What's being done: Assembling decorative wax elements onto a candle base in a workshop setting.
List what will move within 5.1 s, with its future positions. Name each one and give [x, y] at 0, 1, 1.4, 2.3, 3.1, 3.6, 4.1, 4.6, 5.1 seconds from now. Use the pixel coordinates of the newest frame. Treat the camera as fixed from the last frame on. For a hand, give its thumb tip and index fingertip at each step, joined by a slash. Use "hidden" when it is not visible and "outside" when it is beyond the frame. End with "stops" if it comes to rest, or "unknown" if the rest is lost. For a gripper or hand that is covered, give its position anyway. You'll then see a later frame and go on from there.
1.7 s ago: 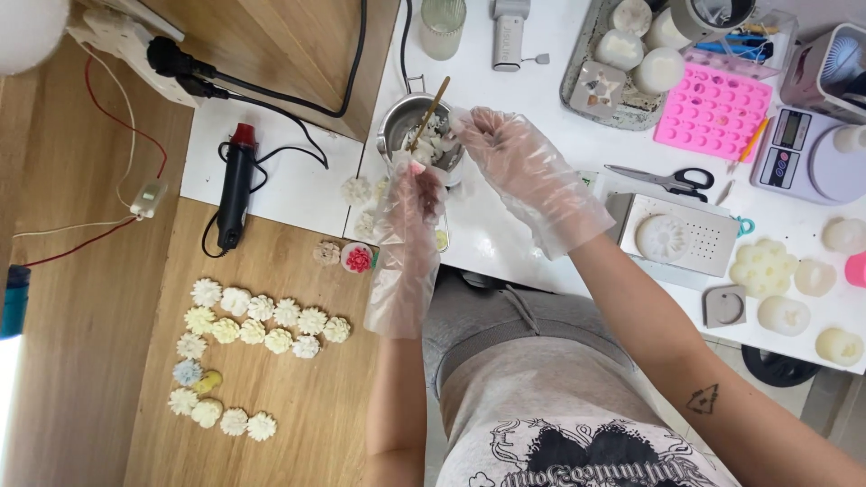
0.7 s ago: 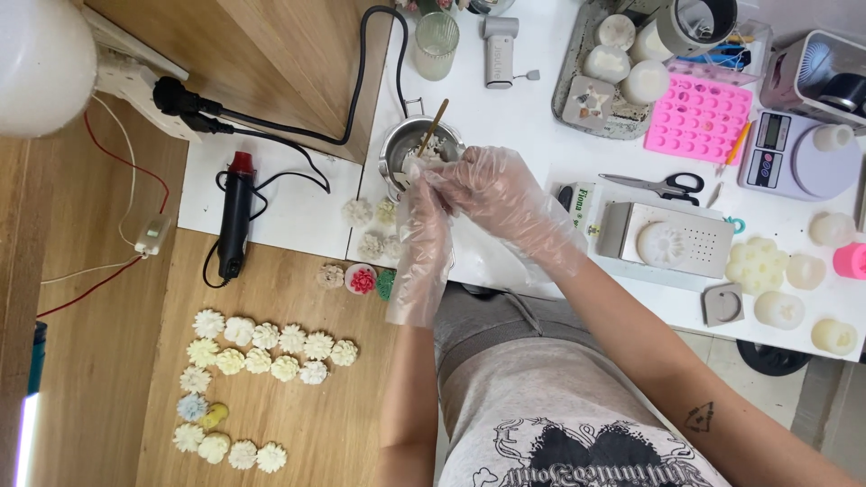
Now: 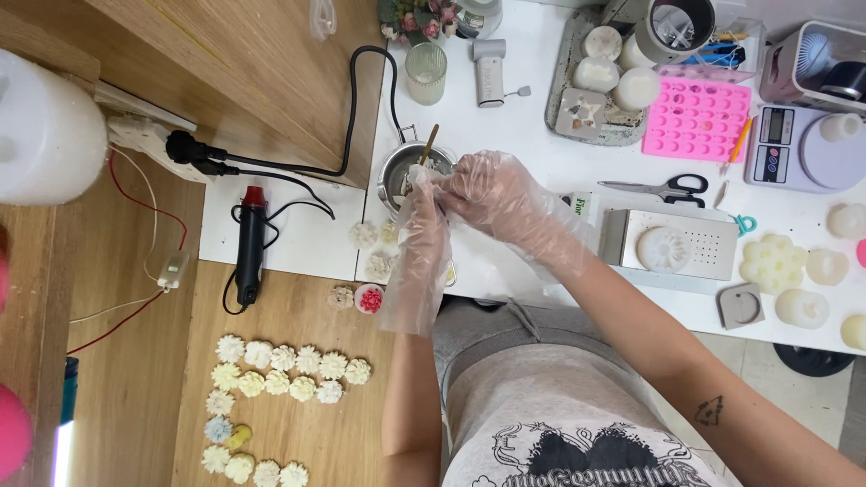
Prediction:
small pink wax piece: hidden hidden hidden hidden [384, 197] [512, 181] [520, 192] [516, 194] [513, 196]
left hand: [396, 229]/[417, 188] [423, 184]/[430, 176] [424, 173]/[441, 181] [419, 169]/[441, 177] [376, 187]/[389, 201] [506, 176]/[498, 175] [512, 192]/[498, 197] [508, 198]/[497, 192] [499, 196]/[500, 195]
right hand: [438, 198]/[441, 184] [434, 185]/[445, 188] [437, 181]/[450, 186] [433, 182]/[440, 189] [412, 170]/[418, 173] [586, 126]/[575, 133] [653, 172]/[641, 180] [677, 174]/[662, 186] [669, 178]/[659, 187]

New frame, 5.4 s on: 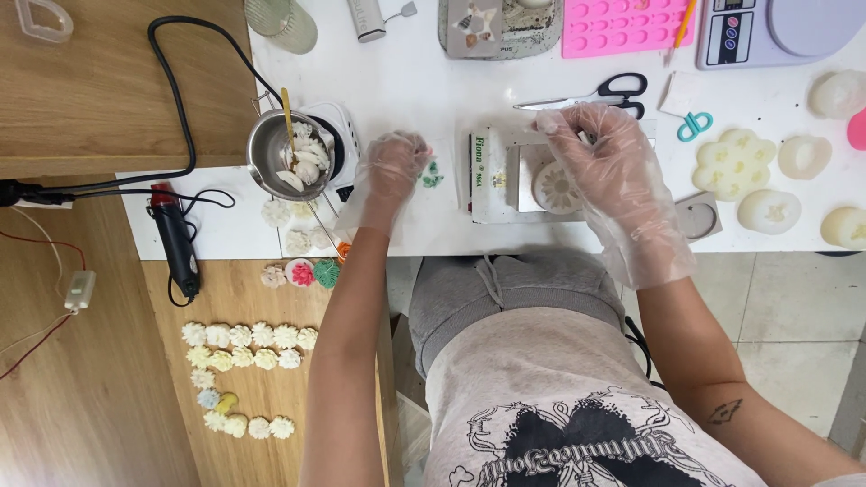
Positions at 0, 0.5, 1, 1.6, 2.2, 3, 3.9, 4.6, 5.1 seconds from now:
white wax flower piece with green bits: [585, 138] [586, 137] [567, 144] [539, 154] [570, 147] [571, 149] [408, 187] [255, 226] [255, 228]
left hand: [429, 152]/[426, 154] [431, 153]/[423, 162] [425, 165]/[419, 158] [422, 159]/[416, 154] [428, 161]/[426, 160] [425, 141]/[420, 145] [404, 218]/[395, 177] [267, 230]/[281, 211] [240, 220]/[268, 204]
right hand: [542, 122]/[542, 132] [546, 123]/[543, 127] [599, 88]/[552, 110] [548, 96]/[509, 118] [584, 90]/[537, 108] [601, 89]/[545, 107] [426, 160]/[389, 137] [236, 243]/[243, 235] [236, 221]/[259, 234]

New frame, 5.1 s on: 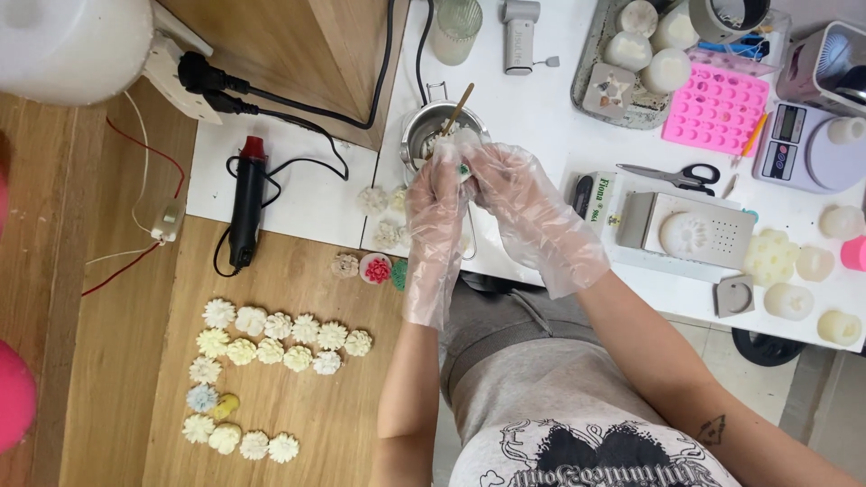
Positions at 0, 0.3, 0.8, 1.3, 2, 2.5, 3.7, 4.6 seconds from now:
white wax flower piece with green bits: [460, 168] [450, 164] [450, 147] [418, 156] [427, 160] [432, 166] [488, 181] [477, 168]
left hand: [448, 156]/[463, 153] [432, 147]/[450, 147] [445, 162]/[433, 154] [431, 178]/[416, 157] [434, 182]/[423, 163] [443, 190]/[433, 169] [478, 169]/[489, 168] [464, 149]/[480, 179]
right hand: [467, 151]/[466, 174] [469, 139]/[470, 162] [470, 160]/[480, 150] [519, 145]/[529, 156] [551, 203]/[560, 202] [542, 204]/[557, 203] [493, 174]/[477, 170] [513, 141]/[508, 173]

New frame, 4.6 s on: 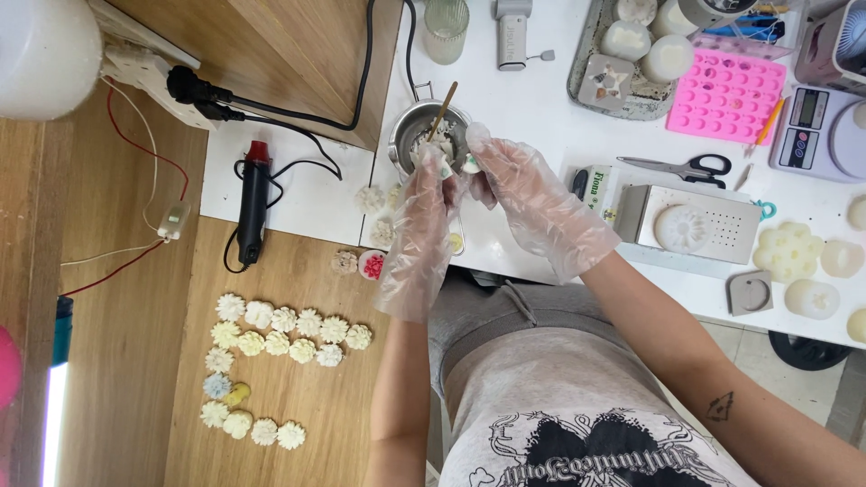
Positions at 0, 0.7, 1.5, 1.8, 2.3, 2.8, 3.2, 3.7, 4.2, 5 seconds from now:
white wax flower piece with green bits: [444, 169] [437, 159] [441, 166] [433, 146] [432, 147] [429, 143] [426, 145] [425, 145] [425, 144] hidden
left hand: [428, 151]/[448, 180] [431, 154]/[448, 174] [429, 150]/[446, 164] [422, 133]/[440, 145] [418, 136]/[435, 146] [416, 145]/[444, 164] [417, 148]/[441, 173] [424, 155]/[443, 168] [417, 138]/[431, 156] [435, 158]/[424, 161]
right hand: [473, 142]/[474, 173] [463, 140]/[460, 152] [444, 178]/[439, 152] [446, 162]/[436, 132] [440, 158]/[434, 120] [436, 158]/[444, 135] [434, 151]/[441, 133] [433, 158]/[444, 144] [460, 129]/[472, 132] [528, 197]/[548, 199]

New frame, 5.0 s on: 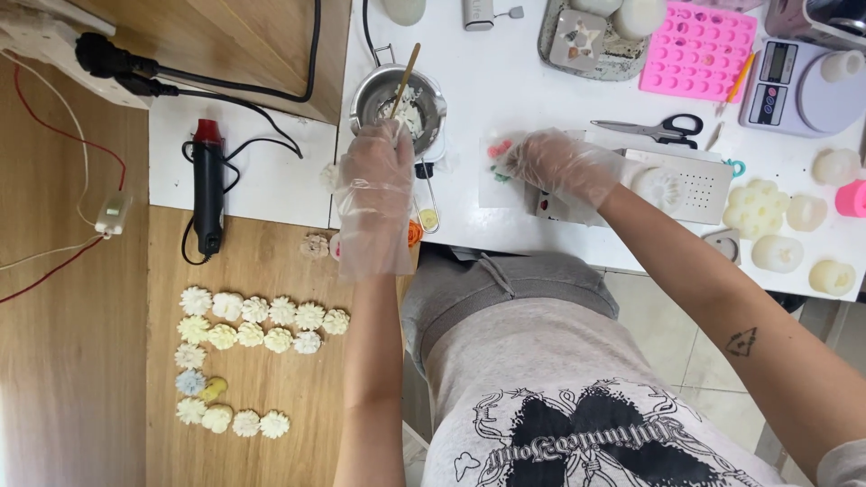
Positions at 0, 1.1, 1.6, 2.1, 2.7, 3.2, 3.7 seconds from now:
small white and green wax fragment: hidden hidden [504, 122] [423, 129] [413, 127] [401, 128] hidden
left hand: [405, 131]/[394, 135] [400, 135]/[390, 147] [434, 132]/[438, 130] [399, 125]/[433, 147] [403, 139]/[397, 117] [391, 135]/[405, 123] [382, 135]/[386, 132]
right hand: [509, 166]/[529, 167] [508, 159]/[530, 154] [519, 84]/[473, 108] [433, 121]/[412, 108] [428, 134]/[405, 129] [423, 144]/[409, 117] [404, 141]/[402, 117]

